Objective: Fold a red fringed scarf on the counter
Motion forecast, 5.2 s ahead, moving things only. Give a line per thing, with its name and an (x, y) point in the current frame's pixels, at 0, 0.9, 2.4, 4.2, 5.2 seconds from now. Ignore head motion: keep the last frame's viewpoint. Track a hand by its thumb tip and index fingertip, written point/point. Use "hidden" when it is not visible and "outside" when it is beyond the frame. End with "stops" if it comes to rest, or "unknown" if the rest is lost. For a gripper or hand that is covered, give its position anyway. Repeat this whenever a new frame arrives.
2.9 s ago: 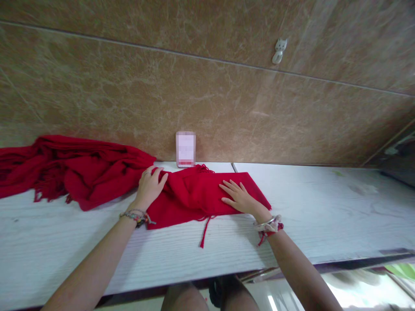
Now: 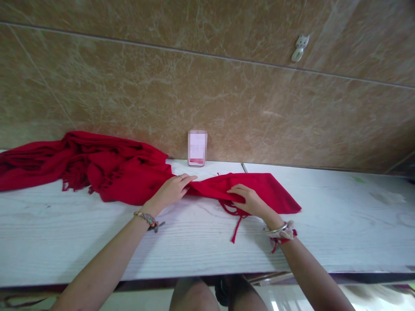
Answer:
red fringed scarf: (207, 188) (208, 187) (199, 189) (198, 200) (201, 198)
left hand: (186, 187)/(197, 178) (192, 184)/(199, 181) (221, 193)/(223, 191) (120, 177)/(135, 167) (140, 173)/(150, 172)
right hand: (234, 200)/(225, 193) (235, 196)/(226, 186) (232, 193)/(230, 196) (240, 209)/(234, 207) (236, 203)/(230, 199)

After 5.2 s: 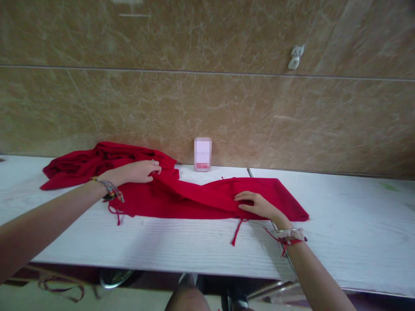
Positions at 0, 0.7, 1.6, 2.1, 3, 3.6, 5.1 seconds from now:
left hand: (151, 176)/(160, 176) (125, 186)/(133, 181) (163, 190)/(165, 190) (155, 175)/(149, 174) (127, 169)/(123, 170) (126, 184)/(120, 174) (118, 181)/(119, 166)
right hand: (237, 206)/(232, 203) (238, 205)/(233, 203) (236, 203)/(233, 191) (236, 203)/(234, 191) (237, 202)/(234, 192) (231, 196)/(226, 188) (215, 186)/(214, 181)

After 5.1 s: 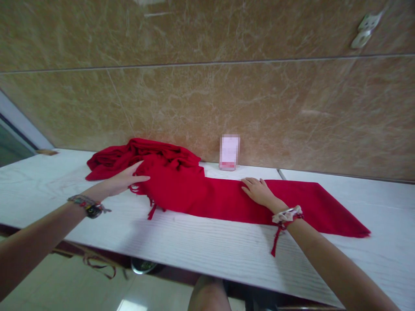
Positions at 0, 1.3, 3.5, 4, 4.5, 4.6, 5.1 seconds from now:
red fringed scarf: (230, 200) (239, 200) (224, 201) (228, 202) (227, 201) (227, 201) (232, 202)
left hand: (153, 176)/(152, 161) (157, 165)/(155, 158) (147, 197)/(145, 190) (150, 192)/(146, 188) (148, 188)/(144, 175) (156, 183)/(155, 169) (205, 188)/(206, 180)
right hand: (244, 187)/(241, 181) (160, 197)/(164, 189) (219, 180)/(218, 178) (221, 182)/(219, 180) (222, 178)/(220, 177) (221, 179)/(218, 174) (210, 190)/(211, 180)

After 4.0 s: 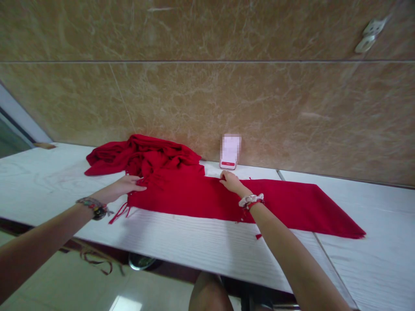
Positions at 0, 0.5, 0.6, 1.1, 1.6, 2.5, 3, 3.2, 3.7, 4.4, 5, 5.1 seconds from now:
left hand: (150, 188)/(146, 184) (148, 185)/(144, 172) (156, 180)/(155, 166) (204, 187)/(206, 179) (203, 189)/(207, 181) (202, 189)/(205, 181) (211, 203)/(212, 187) (205, 215)/(208, 188) (205, 200)/(206, 184) (206, 205)/(208, 186) stops
right hand: (220, 181)/(219, 179) (222, 177)/(220, 176) (221, 178)/(218, 173) (210, 188)/(211, 179) (213, 187)/(215, 178) (313, 193)/(307, 186) (222, 206)/(226, 190) (210, 207)/(217, 191) (211, 206)/(218, 188) (213, 205)/(216, 191) (275, 209)/(268, 200) (298, 212)/(287, 205)

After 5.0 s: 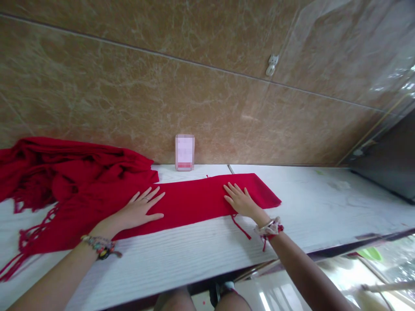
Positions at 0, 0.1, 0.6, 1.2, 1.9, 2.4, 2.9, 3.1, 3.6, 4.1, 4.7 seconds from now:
red fringed scarf: (182, 204) (181, 204) (184, 203) (183, 204) (189, 203) (234, 198) (240, 197) stops
left hand: (162, 215)/(163, 194) (162, 215)/(163, 194) (165, 211)/(168, 193) (165, 213)/(168, 195) (174, 214)/(177, 196) (181, 203)/(181, 190) (161, 190)/(167, 181) (161, 193)/(167, 187) (160, 187)/(164, 181) (155, 185)/(158, 179) (165, 197)/(174, 188)
right hand: (228, 200)/(222, 194) (244, 197)/(237, 194) (226, 184)/(224, 174) (258, 178)/(256, 174) (218, 193)/(215, 183) (254, 193)/(247, 185) (218, 190)/(214, 183) (187, 200)/(184, 188) (189, 197)/(185, 189) (188, 182)/(187, 176) (194, 192)/(188, 195)

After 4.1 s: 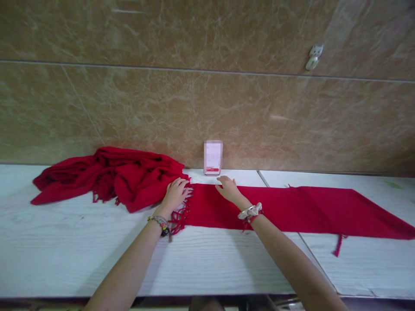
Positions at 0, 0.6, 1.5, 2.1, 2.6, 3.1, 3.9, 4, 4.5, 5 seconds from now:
left hand: (186, 189)/(189, 183) (195, 201)/(203, 192) (192, 200)/(193, 202) (191, 206)/(192, 208) (189, 203)/(188, 206) (194, 202)/(193, 197) (186, 184)/(188, 181) (191, 190)/(194, 188) (184, 201)/(186, 200) (182, 198)/(181, 200)
right hand: (216, 187)/(215, 181) (222, 199)/(217, 201) (223, 204)/(217, 208) (222, 204)/(217, 206) (222, 205)/(217, 206) (220, 204)/(216, 204) (215, 205)/(207, 195) (213, 209)/(207, 197) stops

